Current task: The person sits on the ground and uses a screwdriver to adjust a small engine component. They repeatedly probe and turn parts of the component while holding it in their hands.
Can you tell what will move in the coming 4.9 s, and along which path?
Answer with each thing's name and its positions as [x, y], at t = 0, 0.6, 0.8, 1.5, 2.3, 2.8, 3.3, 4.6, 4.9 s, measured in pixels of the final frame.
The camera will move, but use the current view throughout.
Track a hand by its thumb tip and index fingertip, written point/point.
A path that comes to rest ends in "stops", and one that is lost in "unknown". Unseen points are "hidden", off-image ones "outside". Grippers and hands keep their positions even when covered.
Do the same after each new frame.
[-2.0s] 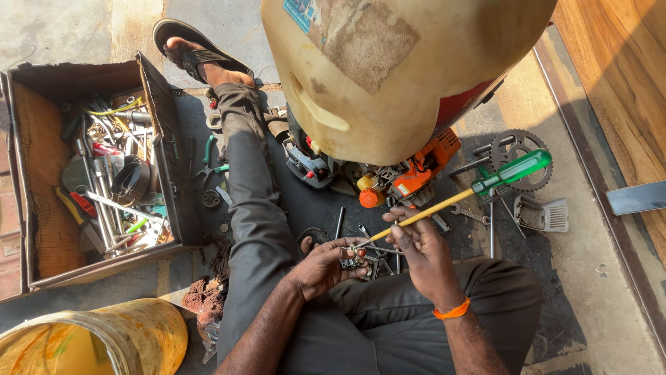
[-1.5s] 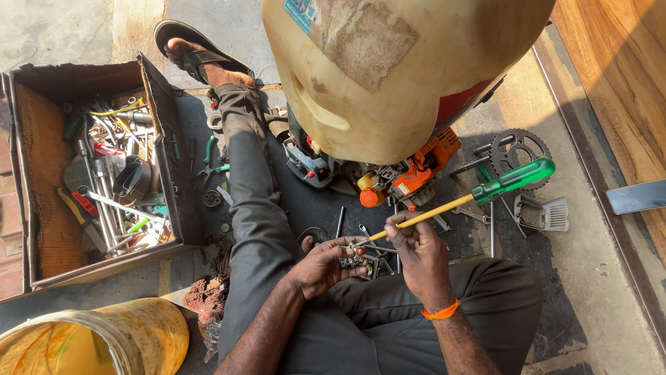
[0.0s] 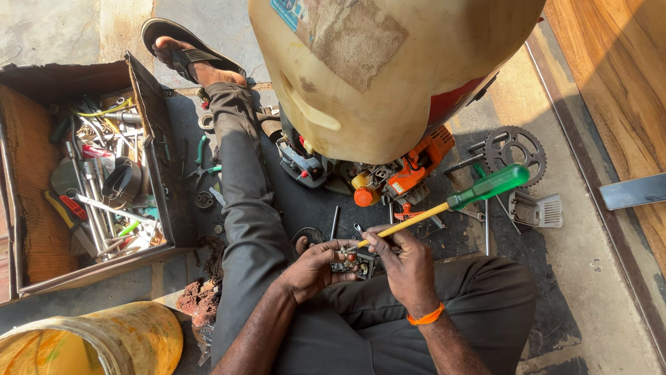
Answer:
long screwdriver with green handle and yellow shaft: [435, 210] [405, 195] [360, 219] [361, 247] [459, 255] [416, 266] [402, 281] [402, 283] [400, 268]
small metal carburetor: [344, 261] [342, 260] [338, 267] [340, 274] [331, 258] [314, 223] [316, 229] [318, 226] [314, 221]
left hand: [342, 251]/[357, 245] [343, 239]/[352, 248] [342, 246]/[354, 252] [347, 258]/[352, 263] [331, 237]/[343, 246] [305, 194]/[317, 213] [313, 196]/[322, 220] [318, 202]/[322, 222] [311, 198]/[318, 219]
right hand: [370, 239]/[369, 232] [383, 239]/[382, 221] [360, 241]/[360, 230] [378, 258]/[371, 264] [467, 245]/[453, 232] [418, 308]/[419, 294] [422, 309]/[421, 280] [426, 306]/[422, 297] [425, 297]/[419, 268]

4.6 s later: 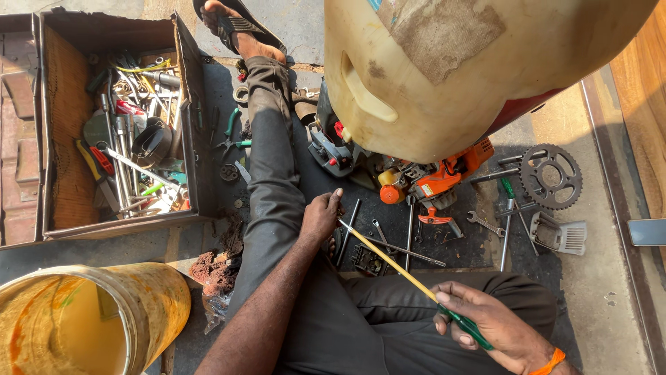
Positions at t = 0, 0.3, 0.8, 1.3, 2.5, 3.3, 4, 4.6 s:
long screwdriver with green handle and yellow shaft: [416, 283] [419, 267] [419, 267] [412, 270] [409, 275] [412, 276] [405, 283] [407, 289]
small metal carburetor: [337, 214] [334, 208] [326, 203] [326, 199] [326, 200] [330, 203] [330, 204] hidden
left hand: [341, 189]/[342, 211] [335, 185]/[338, 207] [325, 178]/[328, 204] [322, 173]/[328, 202] [326, 176]/[329, 200] [332, 179]/[332, 205] [324, 177]/[329, 207] [330, 180]/[329, 208]
right hand: [439, 309]/[434, 299] [442, 300]/[439, 271] [443, 290]/[452, 277] [429, 299]/[430, 280] [432, 287]/[432, 278] [423, 307]/[425, 303] [433, 292]/[423, 306] [428, 305]/[427, 306]

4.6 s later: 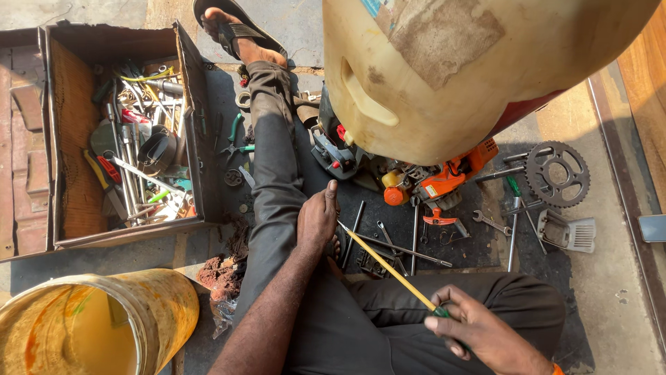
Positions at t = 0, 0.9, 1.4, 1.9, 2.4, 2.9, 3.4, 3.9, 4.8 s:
left hand: [333, 183]/[333, 211] [335, 183]/[335, 212] [338, 182]/[335, 205] [336, 181]/[334, 212] [332, 181]/[332, 210] [335, 184]/[333, 214] [332, 184]/[331, 211] [335, 186]/[333, 214] [309, 180]/[339, 195]
right hand: [435, 306]/[434, 307] [432, 306]/[426, 310] [439, 298]/[425, 308] [436, 310]/[427, 304] [438, 304]/[436, 287] [439, 316]/[436, 280] [432, 300]/[421, 296] [432, 307]/[409, 312] [433, 317]/[425, 303]

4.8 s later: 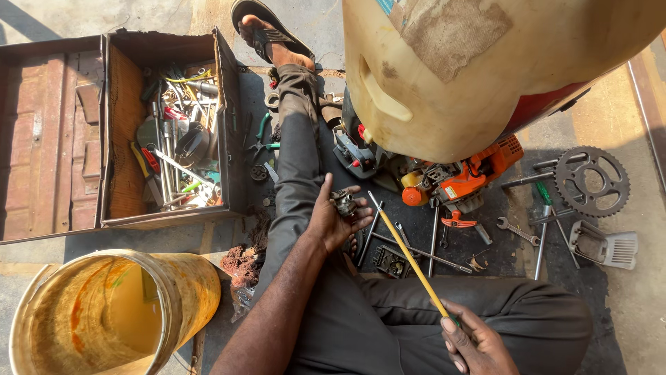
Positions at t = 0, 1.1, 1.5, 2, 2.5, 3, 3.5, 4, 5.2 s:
long screwdriver with green handle and yellow shaft: [427, 285] [400, 286] [402, 289] [406, 277] [417, 277] [411, 277] [409, 278] [408, 279] [392, 285]
left hand: [327, 175]/[356, 191] [328, 175]/[337, 180] [328, 179]/[340, 180] [326, 180]/[340, 183] [327, 180]/[340, 184] [327, 179]/[340, 184] [325, 179]/[339, 184] [324, 181]/[336, 185] [326, 175]/[332, 185]
right hand: [444, 318]/[437, 305] [412, 307]/[415, 295] [410, 310]/[419, 299] [422, 316]/[424, 287] [430, 308]/[430, 304] [430, 300]/[431, 294] [431, 298]/[423, 295] [425, 305]/[428, 292] [405, 302]/[407, 282]

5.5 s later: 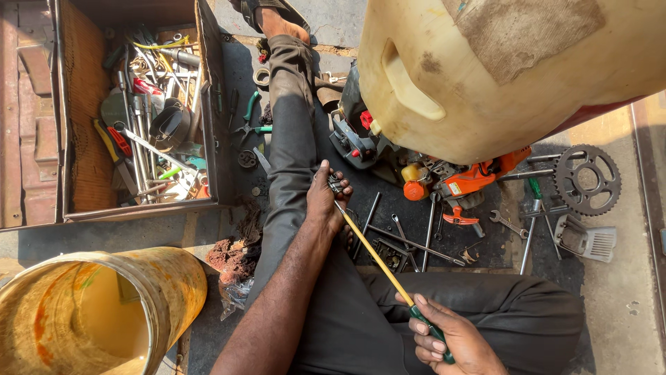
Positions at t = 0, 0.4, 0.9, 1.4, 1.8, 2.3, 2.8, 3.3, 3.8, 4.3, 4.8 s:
long screwdriver with green handle and yellow shaft: [395, 282] [407, 286] [392, 289] [391, 290] [409, 283] [428, 279] [429, 276] [434, 271] [424, 278] [432, 270] [447, 239]
small metal carburetor: [334, 184] [344, 193] [337, 188] [337, 186] [342, 191] [341, 190] [344, 190] [347, 193] [348, 197] [346, 199] [338, 199]
left hand: [324, 162]/[330, 173] [333, 172]/[341, 184] [328, 166]/[333, 176] [329, 165]/[334, 174] [339, 167]/[339, 175] [355, 184]/[347, 173] [358, 185]/[351, 176] [361, 191]/[352, 185] [359, 189]/[354, 185] [346, 188]/[347, 180] [342, 191]/[340, 189]
right hand: [423, 302]/[401, 302] [421, 324]/[421, 290] [405, 314]/[401, 295] [415, 311]/[394, 297] [423, 307]/[417, 287] [436, 299]/[439, 281] [435, 295]/[437, 276] [450, 308]/[445, 273] [448, 300]/[436, 293] [439, 289]/[449, 281] [464, 255]/[466, 239]

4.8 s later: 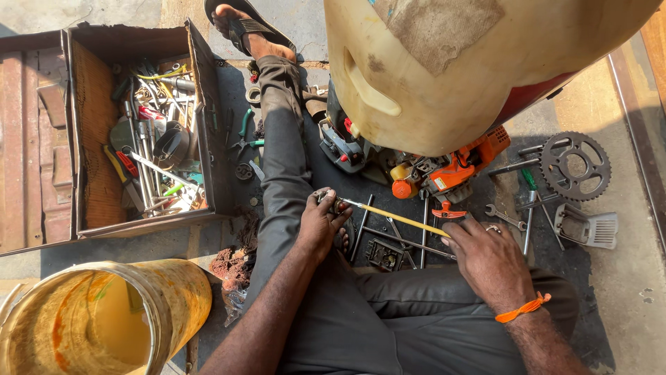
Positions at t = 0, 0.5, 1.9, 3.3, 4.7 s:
long screwdriver with green handle and yellow shaft: [431, 229] [436, 239] [432, 258] [434, 258] [431, 270]
small metal carburetor: [328, 201] [331, 207] [337, 210] [344, 212] [350, 214]
left hand: [330, 193]/[330, 191] [334, 199]/[331, 195] [344, 202]/[341, 200] [353, 206]/[347, 204] [361, 211]/[358, 207]
right hand: [448, 243]/[449, 228] [435, 248]/[437, 235] [420, 253]/[419, 247] [409, 253]/[411, 244] [403, 254]/[404, 258]

